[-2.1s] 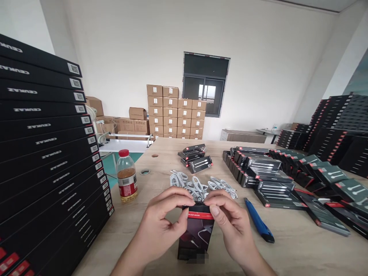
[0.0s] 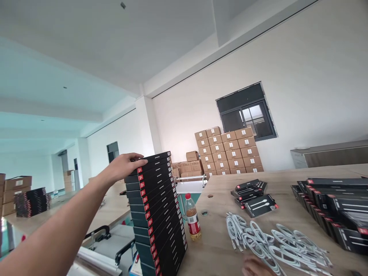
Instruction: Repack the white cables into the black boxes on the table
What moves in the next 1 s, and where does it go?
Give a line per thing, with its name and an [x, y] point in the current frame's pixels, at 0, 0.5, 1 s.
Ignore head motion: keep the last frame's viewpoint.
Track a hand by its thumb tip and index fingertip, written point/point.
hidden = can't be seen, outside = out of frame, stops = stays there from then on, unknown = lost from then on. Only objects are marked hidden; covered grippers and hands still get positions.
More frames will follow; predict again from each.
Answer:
red-capped drink bottle: [192, 218] [192, 218] [192, 209]
left hand: [148, 160]/[145, 160] [148, 157]/[140, 152] [207, 218]/[194, 208]

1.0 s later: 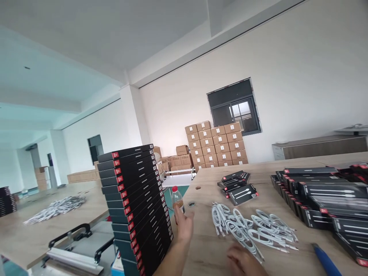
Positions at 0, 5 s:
red-capped drink bottle: [178, 203] [185, 196]
left hand: [193, 211]/[180, 202] [190, 193]/[183, 192]

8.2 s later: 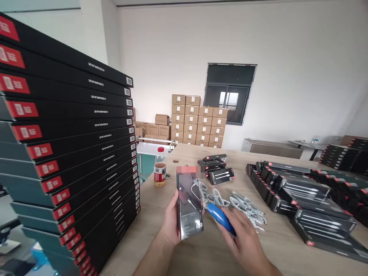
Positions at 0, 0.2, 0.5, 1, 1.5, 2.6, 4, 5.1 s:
black cable box with red stripe: [189, 203] [187, 203] [187, 202] [190, 203] [198, 212] [187, 195] [193, 215] [188, 207]
blue utility knife: [220, 218] [212, 218] [212, 221] [212, 222] [218, 215] [220, 216] [225, 210] [222, 216]
left hand: [181, 189]/[195, 192] [182, 189]/[195, 191] [181, 189]/[197, 191] [183, 191]/[199, 193] [193, 195]/[206, 205] [185, 192]/[189, 187] [188, 204]/[203, 197] [189, 197]/[191, 198]
right hand: [221, 224]/[217, 209] [217, 225]/[212, 210] [217, 227]/[214, 218] [217, 227]/[213, 219] [220, 221]/[218, 212] [221, 222]/[220, 211] [221, 216]/[225, 209] [226, 223]/[223, 214]

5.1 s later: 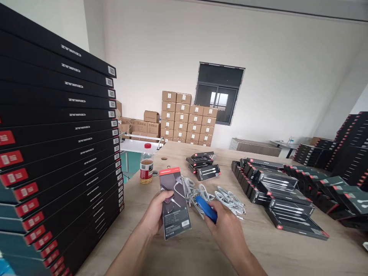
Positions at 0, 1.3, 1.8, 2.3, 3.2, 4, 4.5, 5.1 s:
black cable box with red stripe: [174, 203] [183, 208] [186, 200] [189, 192] [171, 187] [188, 201] [185, 205] [189, 220]
blue utility knife: [206, 209] [217, 243] [217, 243] [217, 243] [235, 233] [206, 210] [237, 207] outside
left hand: [174, 192]/[176, 194] [184, 199]/[189, 195] unknown
right hand: [210, 215]/[207, 207] [324, 269]/outside outside outside [234, 241]/[229, 228] [204, 216]/[203, 212] [235, 210]/[236, 204] outside

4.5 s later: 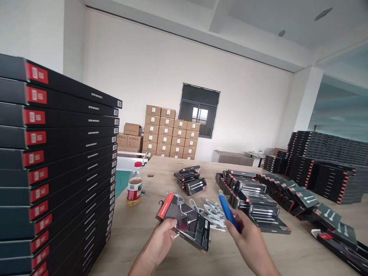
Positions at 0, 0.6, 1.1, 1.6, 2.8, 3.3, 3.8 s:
black cable box with red stripe: [185, 222] [188, 237] [190, 234] [191, 243] outside [217, 254] [211, 238]
blue utility knife: [229, 213] outside outside stops
left hand: [178, 219]/[181, 211] [182, 213]/[186, 217] [186, 215]/[189, 213] [192, 222]/[192, 223] outside [213, 229]/[214, 228] [207, 222]/[205, 220]
right hand: [226, 219]/[226, 214] outside [255, 256]/[254, 260] [256, 243]/[257, 253] [287, 242]/[285, 247] unknown

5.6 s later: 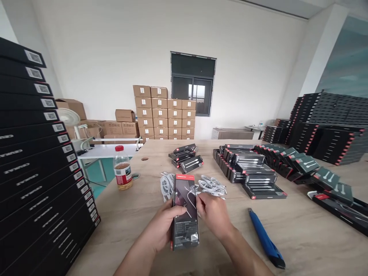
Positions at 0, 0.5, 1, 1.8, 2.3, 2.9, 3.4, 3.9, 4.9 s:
black cable box with red stripe: [185, 212] [165, 199] [167, 199] [173, 211] [174, 212] [169, 211] [174, 214] [172, 216] [180, 218]
blue utility knife: [265, 238] [244, 222] [228, 210] [176, 205] [174, 197] [171, 200] [178, 199] [173, 198] [260, 223]
left hand: [188, 209]/[188, 201] [162, 197]/[164, 190] [170, 196]/[170, 187] [164, 190]/[183, 190] [168, 190]/[177, 187] [163, 188]/[176, 191] [167, 187]/[181, 189] [173, 191]/[184, 194] [169, 191]/[192, 201]
right hand: [199, 197]/[199, 208] [234, 213]/[237, 208] [229, 217]/[227, 206] [182, 213]/[183, 198] [180, 200]/[181, 191] [178, 204]/[178, 193] [184, 203]/[183, 191] [181, 192]/[182, 187] [249, 217]/[249, 216]

